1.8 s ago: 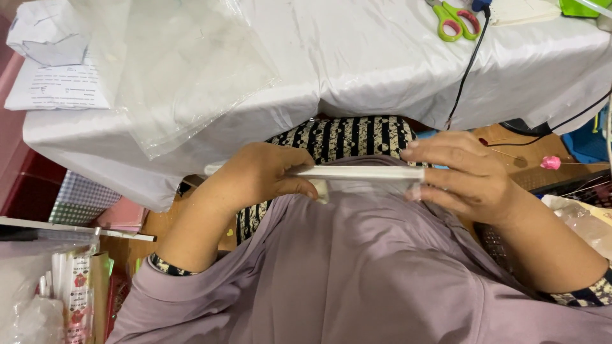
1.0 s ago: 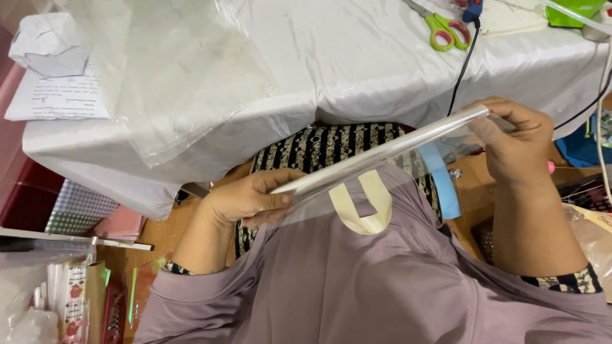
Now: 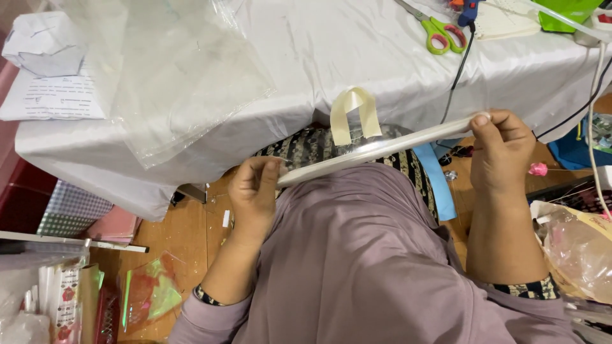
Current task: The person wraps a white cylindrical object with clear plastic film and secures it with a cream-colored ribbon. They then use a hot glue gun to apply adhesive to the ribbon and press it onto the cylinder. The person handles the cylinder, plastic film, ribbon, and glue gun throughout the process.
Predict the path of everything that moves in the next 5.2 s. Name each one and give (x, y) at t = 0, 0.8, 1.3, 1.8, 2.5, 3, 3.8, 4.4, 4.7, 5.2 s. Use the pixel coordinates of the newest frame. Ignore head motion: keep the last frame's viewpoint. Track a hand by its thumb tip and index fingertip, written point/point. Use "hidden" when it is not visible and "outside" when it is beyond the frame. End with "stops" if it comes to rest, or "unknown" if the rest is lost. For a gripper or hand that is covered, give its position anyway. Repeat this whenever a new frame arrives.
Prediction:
white plastic-wrapped cylinder with cream ribbon loop: (378, 151) (347, 158) (352, 173) (333, 172) (332, 170) (333, 171) (329, 177) (342, 195) (349, 202) (383, 156)
left hand: (273, 164)/(278, 163) (325, 151)/(339, 148) (338, 191)/(336, 173) (315, 193)/(319, 196) (314, 183)/(299, 184) (314, 182)/(297, 187) (313, 189)/(298, 188) (325, 210)/(322, 222) (331, 212)/(326, 227) (274, 168)/(308, 152)
right hand: (476, 117)/(479, 120) (448, 134)/(454, 135) (487, 164)/(451, 148) (477, 154)/(497, 100) (422, 162)/(423, 127) (433, 156)/(448, 139) (437, 183)/(431, 153) (442, 206)/(442, 159) (439, 200)/(446, 164) (483, 118)/(491, 119)

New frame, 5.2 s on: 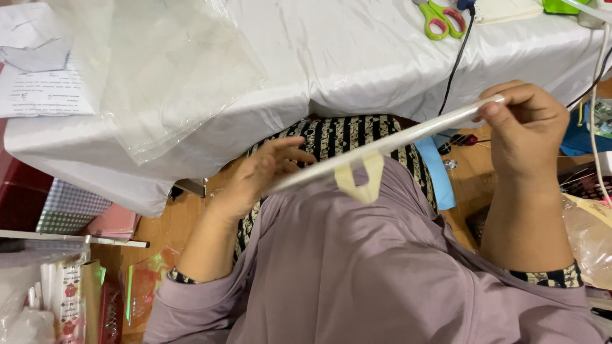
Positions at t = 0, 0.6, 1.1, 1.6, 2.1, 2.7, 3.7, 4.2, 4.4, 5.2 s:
white plastic-wrapped cylinder with cream ribbon loop: (381, 145) (389, 133) (388, 144) (361, 128) (264, 117) (260, 107) (386, 52) (412, 44) (402, 44) (403, 43)
left hand: (267, 160)/(304, 143) (279, 158)/(282, 157) (288, 183)/(288, 177) (250, 140)/(215, 113) (256, 112)/(278, 99) (245, 92)/(262, 90) (391, 62)/(380, 69) (413, 59)/(403, 44) (405, 60)/(397, 41) (406, 56)/(398, 45)
right hand: (484, 104)/(492, 105) (507, 98)/(507, 110) (506, 102)/(507, 112) (485, 109)/(485, 116) (379, 147)/(373, 157) (340, 204)/(348, 177) outside outside outside outside

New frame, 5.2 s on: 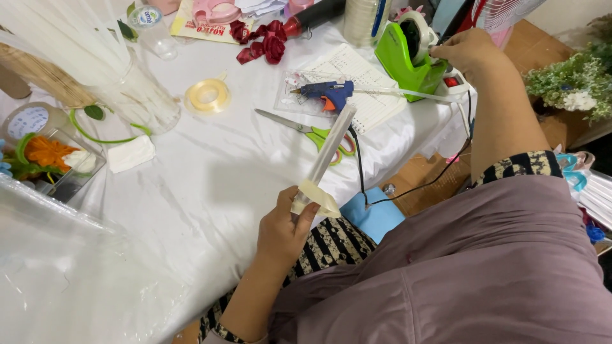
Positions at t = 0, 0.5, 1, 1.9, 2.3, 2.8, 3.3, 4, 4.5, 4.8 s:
white plastic-wrapped cylinder with cream ribbon loop: (305, 193) (306, 194) (308, 194) (309, 194) (310, 196) (308, 202) (304, 204) (329, 270) (368, 298) (368, 292)
left hand: (314, 209)/(301, 193) (315, 210)/(301, 192) (317, 210)/(305, 194) (319, 211)/(308, 196) (319, 213)/(308, 195) (318, 216)/(300, 202) (303, 223)/(306, 206) (344, 294)/(324, 255) outside/(354, 267) (370, 306)/(345, 263)
right hand: (430, 52)/(441, 55) (439, 37)/(436, 47) (439, 50)/(456, 25) (443, 72)/(449, 69) (436, 72)/(435, 78) (434, 76)/(438, 79) (378, 179)/(372, 177) (350, 284)/(375, 239) (398, 292)/(419, 257) (385, 340)/(390, 302)

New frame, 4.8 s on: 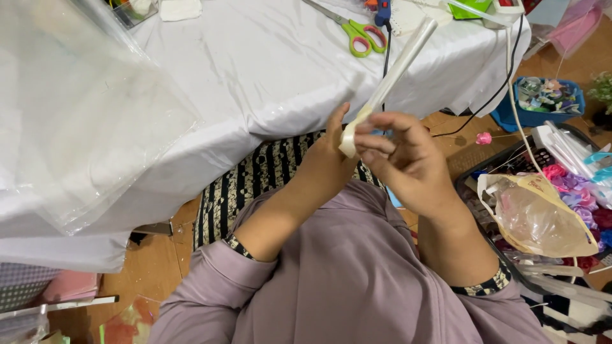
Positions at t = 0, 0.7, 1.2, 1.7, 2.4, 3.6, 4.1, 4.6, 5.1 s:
white plastic-wrapped cylinder with cream ribbon loop: (360, 122) (353, 115) (358, 121) (364, 133) (388, 161) (424, 131) (437, 122) (450, 128) (446, 130)
left hand: (358, 148)/(346, 105) (314, 128)/(336, 91) (318, 130)/(342, 97) (343, 157)/(357, 120) (382, 190)/(398, 183) (364, 202)/(362, 201) (363, 188)/(367, 168) (356, 187)/(372, 164) (339, 174)/(356, 161)
right hand: (363, 159)/(377, 116) (405, 118)/(403, 112) (392, 119)/(426, 88) (395, 118)/(429, 104) (438, 147)/(436, 110) (431, 134)/(414, 104) (441, 129)/(438, 110) (449, 127)/(442, 124) (472, 116)/(471, 110)

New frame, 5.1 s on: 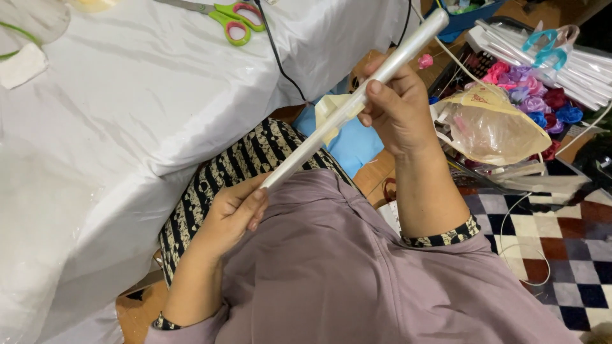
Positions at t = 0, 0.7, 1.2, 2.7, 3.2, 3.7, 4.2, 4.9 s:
white plastic-wrapped cylinder with cream ribbon loop: (350, 105) (335, 115) (336, 114) (576, 173) (534, 161) (515, 165) (495, 172) hidden
left hand: (262, 194)/(277, 171) (232, 180)/(252, 166) (258, 190)/(252, 157) (341, 158)/(336, 117) (341, 159)/(342, 121) (344, 156)/(342, 117) (304, 167)/(303, 125) (108, 227)/(44, 213)
right hand: (368, 83)/(367, 73) (395, 58)/(394, 57) (405, 50)/(407, 56) (609, 154)/outside (549, 154)/(555, 152) (532, 159)/(533, 156) (518, 115)/(540, 116) (337, 121)/(338, 103)

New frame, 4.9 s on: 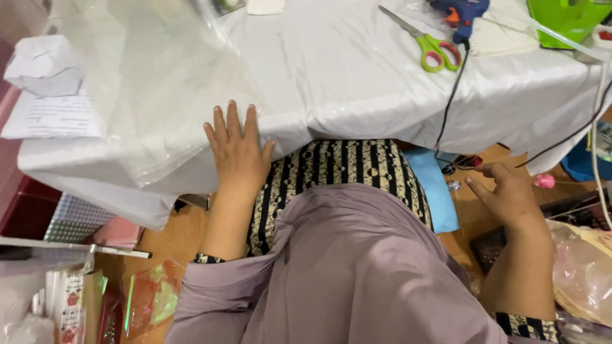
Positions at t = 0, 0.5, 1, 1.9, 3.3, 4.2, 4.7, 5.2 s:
clear plastic film sheet: hidden (189, 89) (186, 98) (319, 126) (345, 124) (344, 106) (344, 97) (332, 99)
left hand: (272, 142)/(251, 107) (225, 153)/(218, 126) (214, 125)/(211, 124) (349, 184)/(352, 180) (304, 162)/(303, 119) (305, 140)/(311, 103) (312, 139)/(314, 95) (313, 141)/(311, 99)
right hand: (471, 181)/(479, 169) (448, 178)/(456, 169) (440, 178)/(444, 167) (456, 142)/(441, 129) (422, 162)/(432, 142) (396, 130)/(401, 97) (410, 109)/(414, 92) (423, 110)/(432, 99)

